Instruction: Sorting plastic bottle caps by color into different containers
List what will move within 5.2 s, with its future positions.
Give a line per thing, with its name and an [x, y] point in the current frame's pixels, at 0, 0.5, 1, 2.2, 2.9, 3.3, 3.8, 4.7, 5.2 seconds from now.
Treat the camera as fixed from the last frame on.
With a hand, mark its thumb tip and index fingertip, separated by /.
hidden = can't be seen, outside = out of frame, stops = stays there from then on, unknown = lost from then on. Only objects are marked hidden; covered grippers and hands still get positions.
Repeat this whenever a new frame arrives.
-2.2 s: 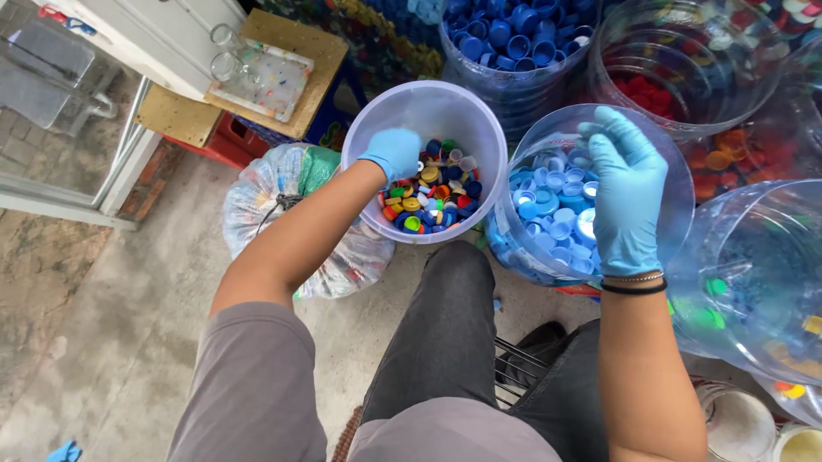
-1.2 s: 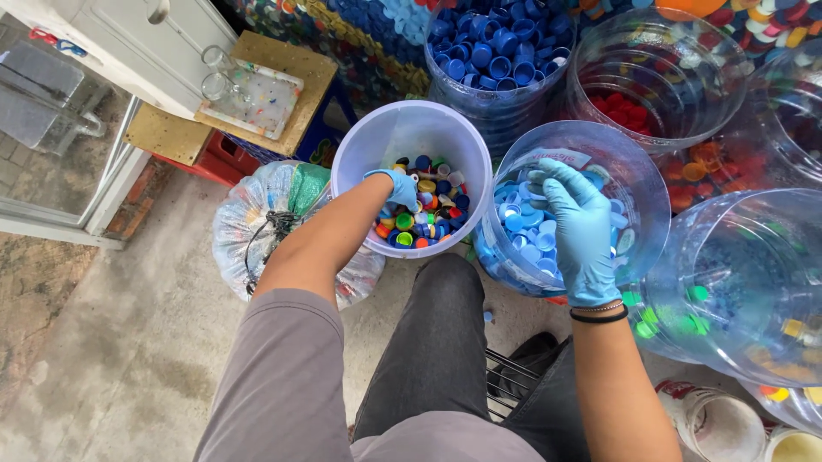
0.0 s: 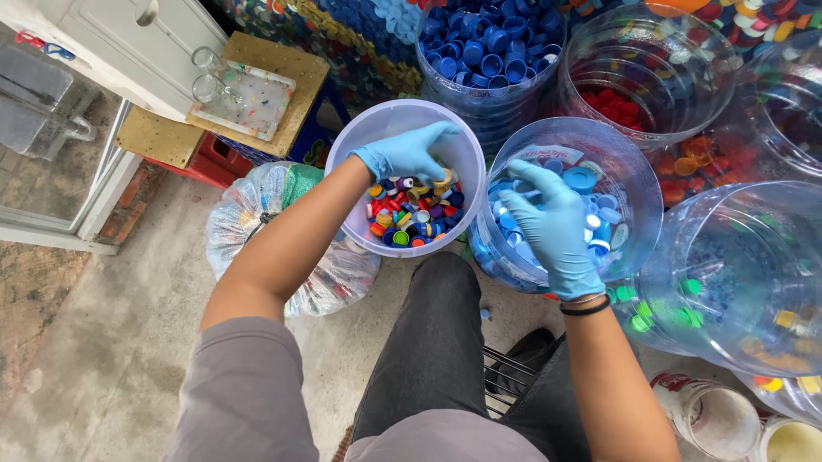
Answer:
gold bottle cap: [443, 178] [473, 178] [575, 243] hidden hidden hidden hidden hidden hidden
bunch of yellow bottle caps: hidden hidden hidden hidden hidden hidden [430, 176] outside outside
left hand: [455, 189]/[470, 140] [467, 172]/[479, 125] [417, 186]/[423, 176] [416, 188]/[430, 170] [422, 196]/[435, 177] [416, 191]/[428, 184] [427, 177]/[435, 167] [742, 328]/[756, 299] [481, 176]/[491, 174]
right hand: [497, 191]/[510, 160] [460, 190]/[471, 169] [561, 250]/[574, 246] outside [631, 302]/[632, 282] [627, 304]/[626, 285] [592, 296]/[596, 276] outside outside

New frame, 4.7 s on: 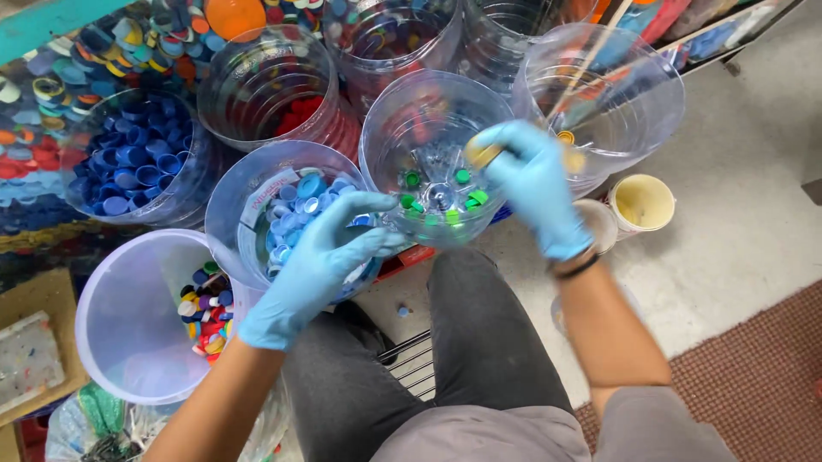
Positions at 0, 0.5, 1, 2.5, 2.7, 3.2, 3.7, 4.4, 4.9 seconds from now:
bunch of yellow bottle caps: [482, 153] [569, 142] hidden hidden hidden hidden hidden hidden hidden
left hand: [387, 231]/[389, 200] [179, 278]/[191, 267] [198, 307]/[198, 304] [241, 326]/[238, 314] [238, 322]/[236, 315] [170, 274]/[181, 268] [159, 286]/[167, 268] [180, 284]/[169, 274] [163, 289]/[161, 282]
right hand: [491, 156]/[476, 134] [611, 99]/[605, 83] [522, 135]/[512, 123] [394, 256]/[379, 239] [394, 257]/[380, 239] [233, 316]/[211, 282] [180, 289]/[158, 270] [179, 295]/[159, 281] [164, 302]/[130, 292]

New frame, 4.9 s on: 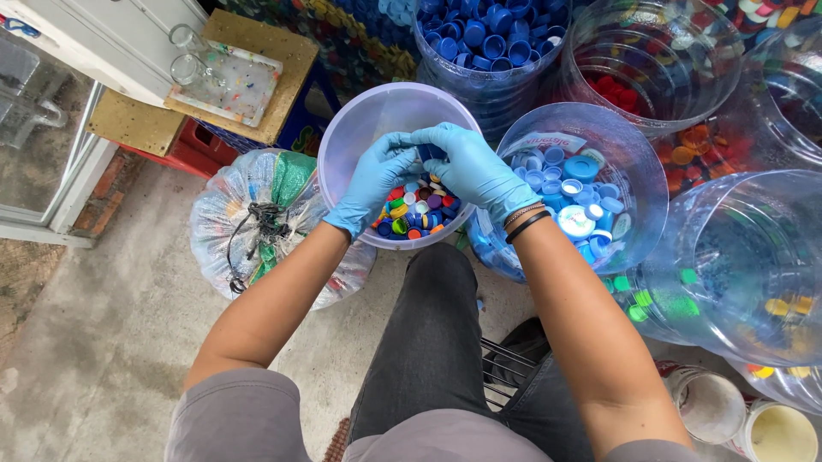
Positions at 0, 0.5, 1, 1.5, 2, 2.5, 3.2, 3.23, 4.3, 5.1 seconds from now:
bunch of dark blue bottle caps: [430, 153] [430, 155] [433, 155] [446, 132] hidden hidden hidden hidden hidden hidden
left hand: [419, 148]/[417, 139] [421, 156]/[418, 138] [421, 160]/[416, 138] [420, 156]/[417, 136] [394, 213]/[387, 215] [442, 192]/[456, 183] [441, 188]/[427, 188] [441, 188]/[428, 189] [452, 198]/[453, 192] [444, 166]/[436, 168]
right hand: [420, 162]/[407, 131] [420, 165]/[409, 136] [420, 166]/[409, 136] [440, 142]/[431, 114] [493, 33]/outside [501, 78]/[498, 41] [499, 179]/[496, 144] [499, 181]/[496, 147] [492, 212]/[494, 178] [439, 184]/[441, 140]

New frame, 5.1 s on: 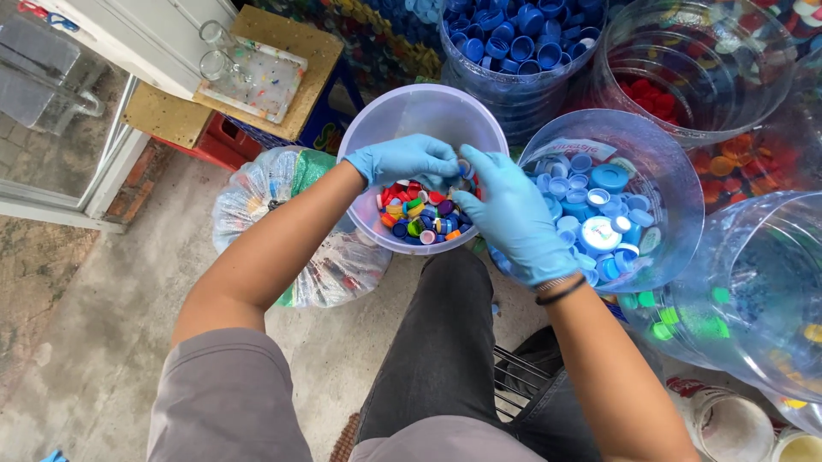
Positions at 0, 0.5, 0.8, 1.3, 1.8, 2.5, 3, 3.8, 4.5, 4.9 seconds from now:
dark blue bottle cap: hidden hidden hidden [438, 174] [438, 156] [461, 139] hidden hidden hidden hidden
left hand: [463, 174]/[455, 174] [426, 213]/[441, 194] [421, 219]/[427, 214] [436, 184]/[443, 175] [435, 173]/[439, 162] [423, 166]/[430, 142] [414, 204]/[418, 195] [432, 185]/[431, 179] [462, 167]/[458, 167] [474, 158]/[479, 147]
right hand: [457, 192]/[461, 147] [464, 166]/[464, 143] [472, 170]/[467, 150] [475, 158]/[464, 145] [418, 158]/[431, 156] [460, 121]/[458, 119] outside [556, 6]/outside [501, 183]/[509, 143] [494, 130]/[503, 87]

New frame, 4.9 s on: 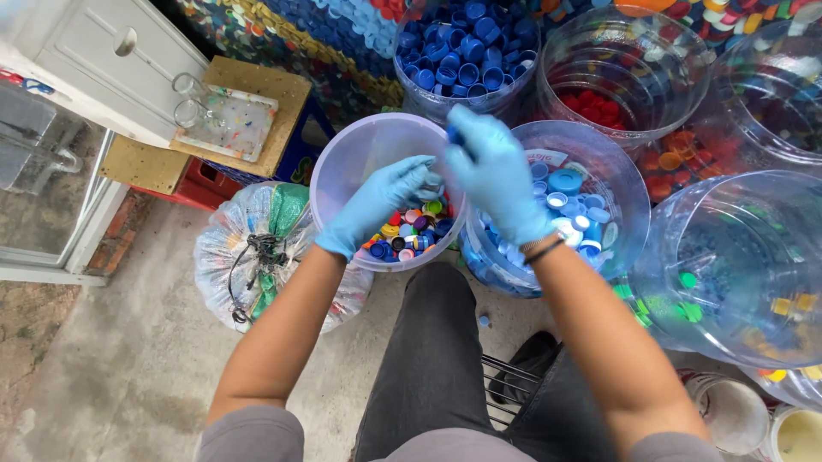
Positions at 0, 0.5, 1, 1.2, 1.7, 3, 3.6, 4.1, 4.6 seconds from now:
pale blue bottle cap: hidden hidden hidden hidden hidden hidden hidden [422, 176] [488, 200]
left hand: [433, 175]/[438, 165] [394, 208]/[395, 202] [410, 230]/[409, 225] [414, 237]/[410, 227] [438, 195]/[440, 171] [440, 193]/[431, 189] [442, 195]/[434, 199] [428, 181]/[430, 170] [487, 193]/[494, 161]
right hand: [449, 148]/[450, 109] [528, 63]/[532, 38] [524, 76]/[521, 56] [518, 119]/[511, 96] [510, 211]/[510, 177] [572, 243]/[574, 217] [571, 242]/[571, 218] [535, 228]/[543, 204] [487, 214]/[489, 179]

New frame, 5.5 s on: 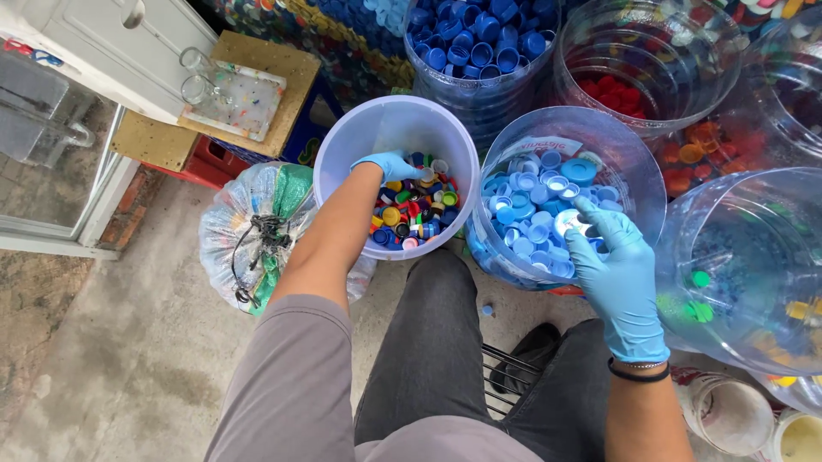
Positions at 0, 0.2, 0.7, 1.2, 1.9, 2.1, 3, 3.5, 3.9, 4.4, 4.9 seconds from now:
dark blue bottle cap: hidden hidden hidden hidden hidden hidden [433, 164] [484, 70] hidden hidden hidden
left hand: [430, 173]/[404, 156] [415, 169]/[400, 166] [429, 156]/[419, 164] [437, 160]/[425, 160] [428, 194]/[429, 181] [432, 198]/[433, 184] [445, 181]/[443, 156] [488, 91]/[491, 63] [453, 37]/[442, 7] [427, 204]/[427, 187] [437, 183]/[435, 181]
right hand: [572, 234]/[577, 199] [569, 231]/[575, 197] [567, 231]/[573, 197] [565, 232]/[573, 201] [564, 233]/[571, 200] [562, 235]/[570, 203] [535, 231]/[544, 198] [527, 185]/[528, 163] [554, 222]/[555, 198] [552, 236]/[555, 208] [544, 236]/[551, 208]

